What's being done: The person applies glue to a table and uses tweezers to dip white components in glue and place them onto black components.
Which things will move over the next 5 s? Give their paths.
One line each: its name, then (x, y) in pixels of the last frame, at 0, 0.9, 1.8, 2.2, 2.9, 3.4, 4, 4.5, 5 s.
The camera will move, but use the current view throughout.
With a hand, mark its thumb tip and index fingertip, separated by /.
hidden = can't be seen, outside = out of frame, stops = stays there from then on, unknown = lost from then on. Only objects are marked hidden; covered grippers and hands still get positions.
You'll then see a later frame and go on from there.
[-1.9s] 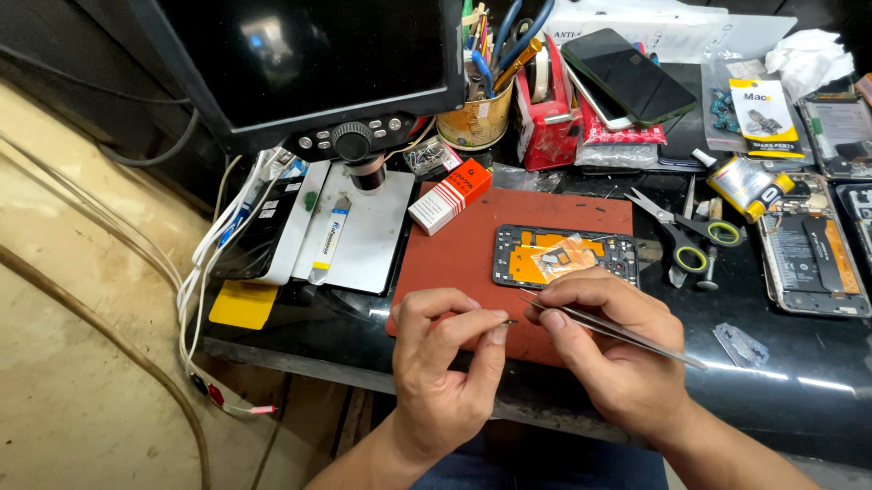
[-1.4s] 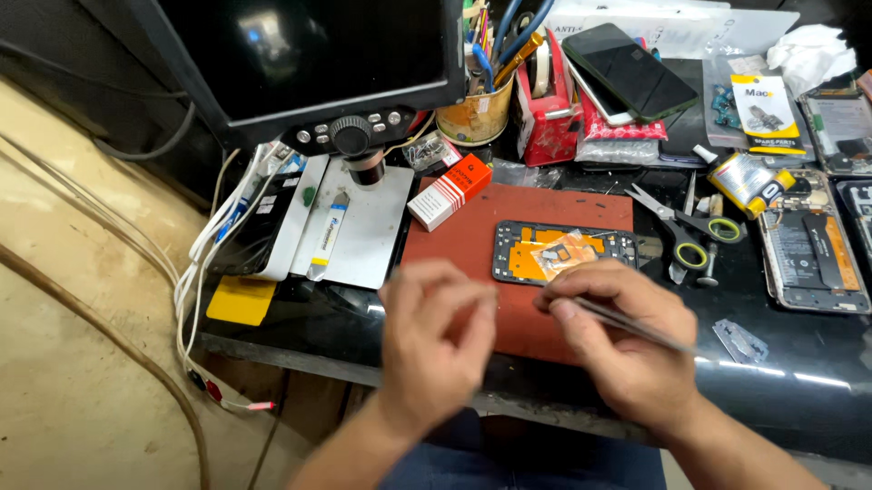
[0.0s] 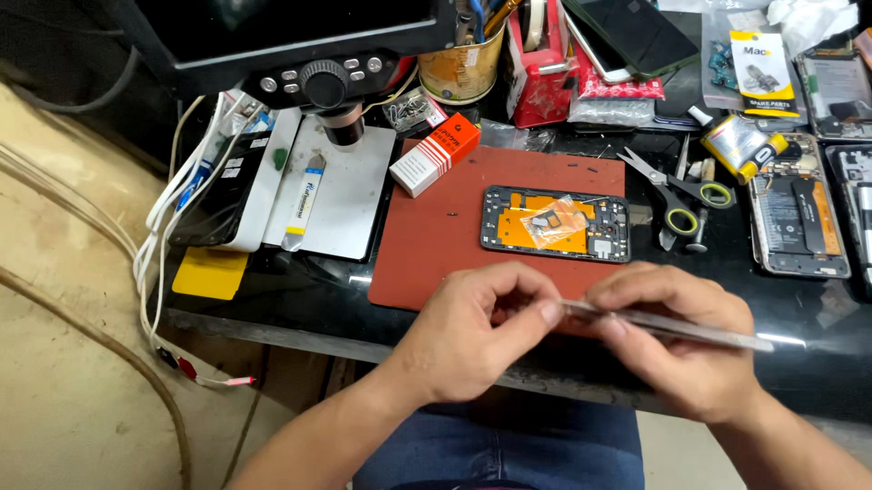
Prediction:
metal tweezers: (664, 325) (660, 360) (635, 152) (630, 159) (610, 199) (540, 336) (565, 283) (552, 276) (552, 276)
tiny black component: (563, 305) hidden hidden hidden hidden (466, 272) (405, 276) stops
left hand: (554, 306)/(557, 317) (444, 349)/(468, 330) (401, 246)/(403, 229) (423, 248)/(424, 238) (434, 256)/(441, 260) (460, 277)/(462, 279) (398, 282)/(404, 277) stops
right hand: (602, 324)/(602, 308) (590, 386)/(608, 383) (599, 167)/(605, 155) (592, 170)/(598, 160) (571, 195)/(576, 187) (504, 319)/(491, 301) (524, 291)/(524, 281) (513, 288)/(516, 278) (513, 288)/(516, 278)

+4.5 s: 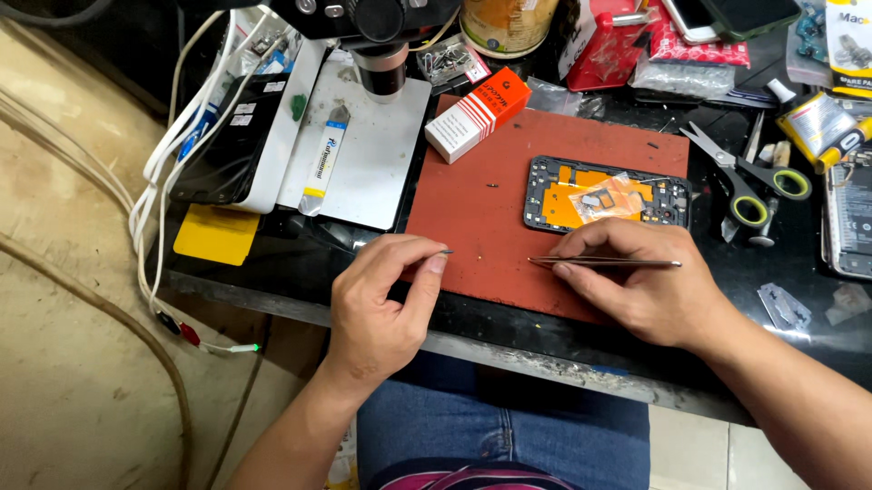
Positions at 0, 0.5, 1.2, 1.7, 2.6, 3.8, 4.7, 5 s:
metal tweezers: (606, 261) (606, 262) (595, 368) (590, 369) (612, 333) (590, 317) stops
tiny black component: (447, 252) (446, 251) (449, 252) (448, 251) (449, 253) (489, 285) stops
left hand: (436, 257)/(443, 252) (436, 257)/(443, 252) (438, 258)/(445, 252) (438, 258)/(445, 252) (439, 260)/(444, 257) (482, 282)/(487, 281) stops
right hand: (560, 271)/(563, 260) (560, 272)/(563, 261) (549, 375)/(548, 365) (545, 376)/(546, 367) (564, 328)/(570, 321) (532, 313)/(540, 301) stops

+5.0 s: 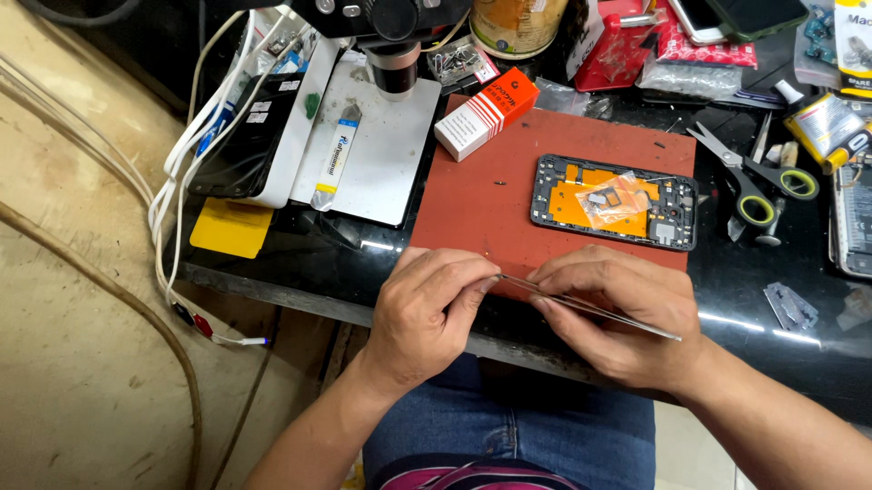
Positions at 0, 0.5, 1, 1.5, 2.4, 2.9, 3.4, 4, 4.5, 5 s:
metal tweezers: (591, 308) (592, 307) (601, 306) (608, 329) (750, 261) (730, 278) (718, 277) (715, 273) (703, 272) (705, 268)
tiny black component: (496, 276) (496, 275) (494, 274) (501, 248) (579, 273) (582, 279) (577, 277) (575, 277) (571, 275) (565, 274)
left hand: (488, 273)/(494, 275) (487, 274)/(495, 274) (485, 272)/(491, 275) (489, 256)/(496, 251) (566, 276)/(568, 270) (573, 285)/(572, 274) (568, 281)/(566, 271) (567, 283)/(567, 270) (562, 281)/(563, 268) (555, 279)/(556, 272)
right hand: (535, 303)/(543, 292) (534, 305)/(544, 291) (541, 302)/(551, 288) (552, 328)/(553, 315) (668, 271)/(688, 245) (639, 279)/(685, 269) (625, 280)/(670, 270) (623, 274)/(666, 265) (610, 276)/(647, 266) (617, 272)/(659, 261)

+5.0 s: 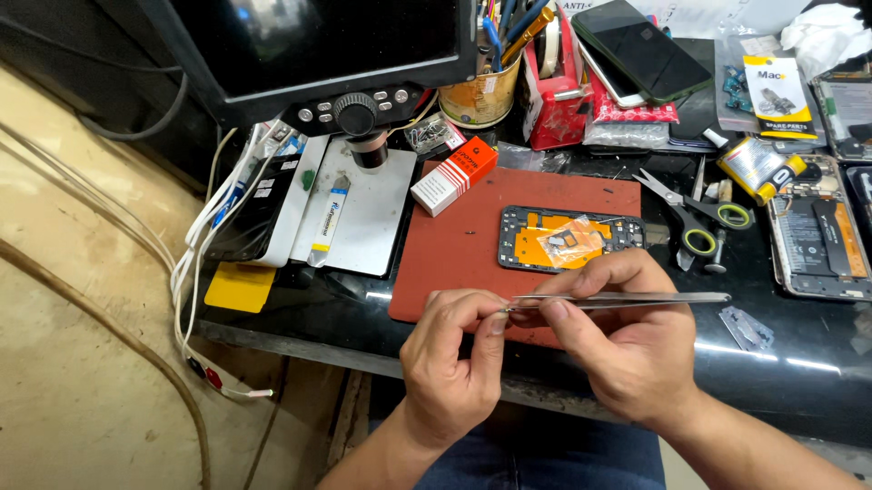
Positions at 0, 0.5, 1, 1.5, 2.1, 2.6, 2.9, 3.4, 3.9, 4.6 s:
metal tweezers: (621, 298) (617, 298) (617, 299) (649, 296) (566, 382) (602, 350) (626, 344) (603, 338) (604, 325) (632, 286)
right hand: (552, 306)/(585, 294) (547, 309)/(580, 297) (548, 310)/(580, 299) (583, 302)/(604, 290) (548, 371)/(535, 354) (562, 364)/(562, 344) (576, 349)/(570, 338) (529, 326)/(530, 317) (534, 315)/(531, 312) (575, 286)/(566, 286)

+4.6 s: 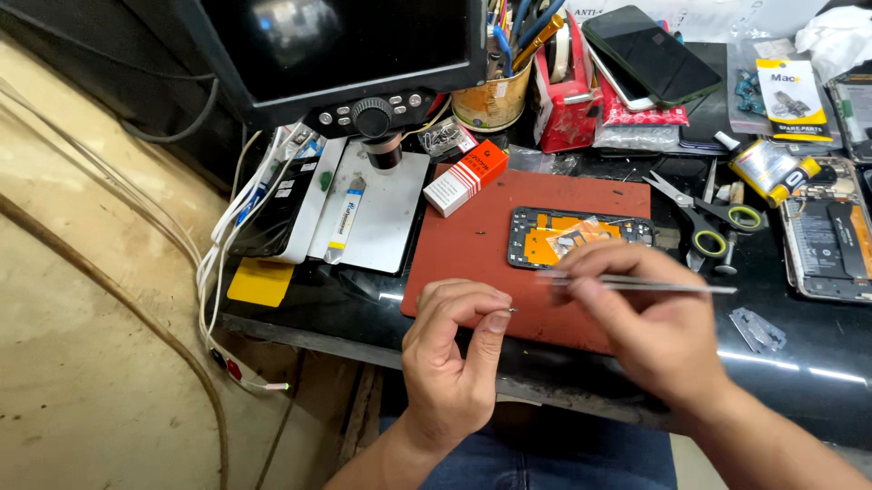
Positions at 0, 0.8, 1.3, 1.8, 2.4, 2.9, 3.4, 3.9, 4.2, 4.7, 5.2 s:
metal tweezers: (636, 283) (630, 292) (621, 292) (617, 291) (618, 291) (623, 297) (623, 299) (637, 282) (640, 279) (616, 295) (623, 301)
right hand: (580, 283)/(572, 283) (557, 319)/(579, 300) (550, 318)/(572, 299) (549, 317)/(569, 299) (548, 318)/(569, 300) (553, 325)/(575, 305) (551, 325)/(573, 305) (571, 302)/(591, 287) (576, 299)/(594, 280) (558, 311)/(573, 297) (563, 319)/(581, 300)

